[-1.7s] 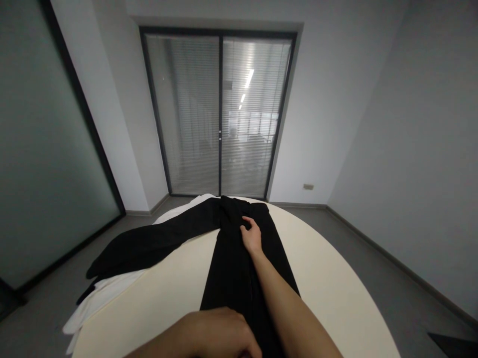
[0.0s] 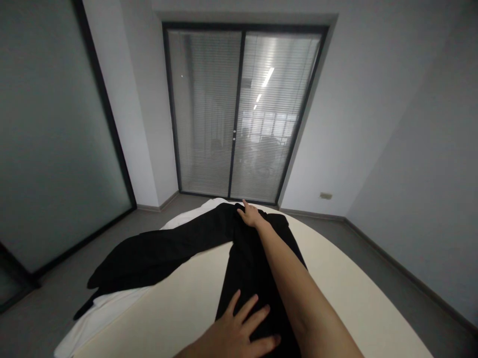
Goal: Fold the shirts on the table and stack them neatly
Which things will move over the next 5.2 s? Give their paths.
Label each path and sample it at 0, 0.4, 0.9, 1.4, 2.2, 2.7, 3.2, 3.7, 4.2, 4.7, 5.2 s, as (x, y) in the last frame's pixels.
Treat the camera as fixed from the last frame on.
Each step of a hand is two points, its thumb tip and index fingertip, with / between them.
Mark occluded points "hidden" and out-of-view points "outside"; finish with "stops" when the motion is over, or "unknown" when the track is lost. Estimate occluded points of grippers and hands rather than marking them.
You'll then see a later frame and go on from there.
black shirt: (256, 273) (255, 270) (259, 275) (268, 285) (267, 288) (266, 283) (267, 279) (268, 296) (275, 320) (277, 319) (280, 320)
left hand: outside/(279, 339) outside/(280, 337) outside/(279, 331) outside/(286, 339) outside/(289, 343) outside outside outside (242, 320)/(248, 308) outside unknown
right hand: (239, 210)/(243, 202) (255, 198)/(256, 197) (259, 212)/(262, 212) (273, 230)/(273, 222) (272, 240)/(274, 232) (283, 234)/(289, 223) (289, 225)/(290, 213) (294, 252)/(290, 246) outside outside outside/(270, 355)

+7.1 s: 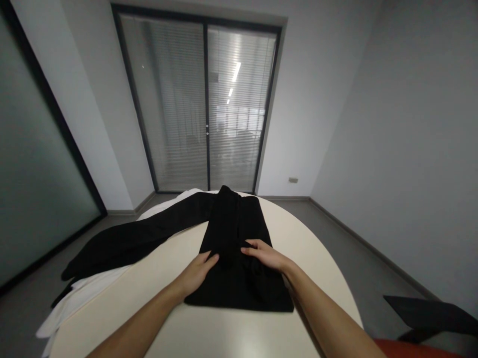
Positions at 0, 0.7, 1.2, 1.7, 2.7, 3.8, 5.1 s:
black shirt: (236, 251) (237, 254) (235, 264) (237, 254) (234, 252) (237, 273) (238, 265)
left hand: (221, 253)/(227, 252) (199, 325)/(215, 297) outside/(182, 357) (203, 265)/(210, 234) (200, 256)/(199, 240) (209, 278)/(211, 266) (214, 212)/(214, 205)
right hand: (242, 250)/(241, 255) (243, 285)/(239, 282) outside (233, 226)/(233, 238) (257, 245)/(257, 241) (266, 282)/(270, 271) (263, 217)/(257, 212)

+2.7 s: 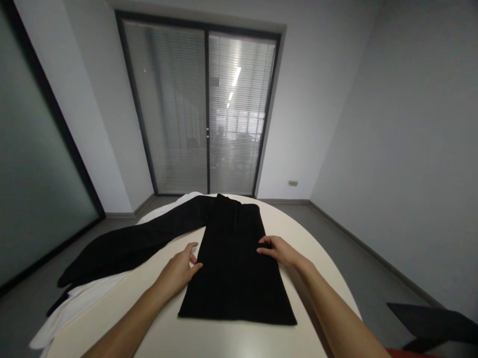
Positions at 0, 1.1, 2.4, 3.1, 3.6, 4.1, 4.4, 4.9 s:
black shirt: (235, 259) (238, 280) (239, 271) (238, 265) (237, 264) (232, 282) stops
left hand: (200, 262)/(199, 246) (210, 286)/(211, 273) (214, 217)/(215, 210) (213, 238)/(208, 223) (209, 242)/(208, 229) (204, 242)/(198, 242) (204, 244)/(204, 232) (204, 234)/(203, 225)
right hand: (258, 250)/(258, 246) (268, 290)/(272, 279) (264, 223)/(258, 217) (257, 231)/(257, 226) (231, 321)/(225, 308) outside (261, 235)/(267, 240) (261, 234)/(263, 230)

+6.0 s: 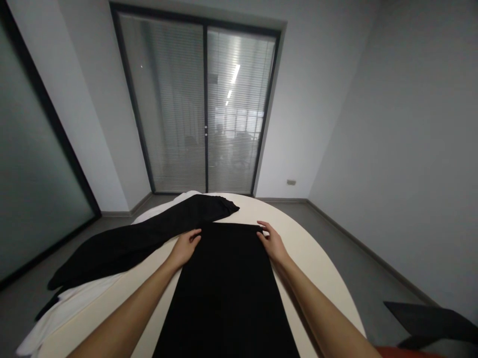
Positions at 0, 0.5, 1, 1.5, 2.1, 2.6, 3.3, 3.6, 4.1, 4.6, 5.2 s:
black shirt: (229, 282) (229, 286) (232, 285) (233, 286) (235, 275) (235, 274) (236, 277) (235, 277) (236, 278) (235, 276) (236, 270)
left hand: (200, 233)/(202, 229) (204, 243)/(203, 230) (203, 242)/(204, 228) (202, 253)/(201, 238) (202, 244)/(202, 236) (178, 326)/(207, 273) (200, 277)/(203, 255) (201, 257)/(204, 243) (202, 254)/(204, 239) (207, 237)/(206, 233) unknown
right hand: (259, 231)/(259, 221) (256, 237)/(259, 230) (260, 231)/(258, 222) (254, 240)/(257, 229) (260, 233)/(257, 230) (259, 246)/(264, 231) (272, 285)/(278, 275) (299, 336)/(286, 304) (269, 259)/(282, 263) (261, 234)/(267, 240) (265, 232)/(268, 230)

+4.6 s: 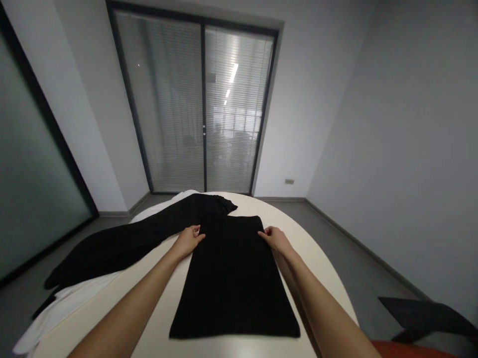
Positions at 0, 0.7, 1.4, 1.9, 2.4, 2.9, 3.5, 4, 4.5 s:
black shirt: (233, 272) (234, 266) (235, 260) (234, 273) (233, 262) stops
right hand: (259, 232)/(265, 237) (263, 229)/(266, 227) (271, 245)/(264, 232) (276, 263)/(274, 269) (262, 248)/(255, 238) (262, 253)/(258, 246) (260, 242)/(248, 234) (251, 252)/(239, 241) (251, 259)/(240, 243)

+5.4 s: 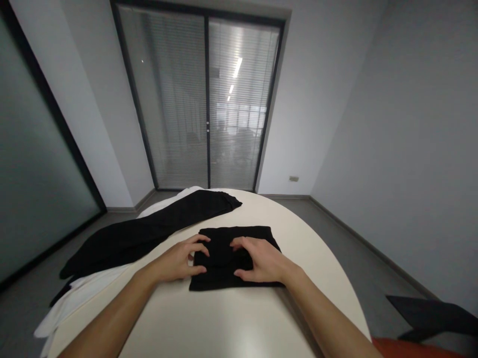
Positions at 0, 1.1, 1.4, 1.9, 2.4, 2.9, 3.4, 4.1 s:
left hand: (204, 270)/(208, 260) (200, 282)/(213, 256) (203, 249)/(203, 249) (214, 270)/(222, 249) (221, 274)/(224, 271) (220, 297)/(234, 254) (221, 290)/(232, 253) unknown
right hand: (240, 273)/(231, 249) (241, 269)/(233, 262) (241, 270)/(232, 261) (239, 290)/(230, 270) (246, 251)/(246, 230) (262, 280)/(256, 248) (271, 276)/(267, 266) (263, 276)/(260, 270)

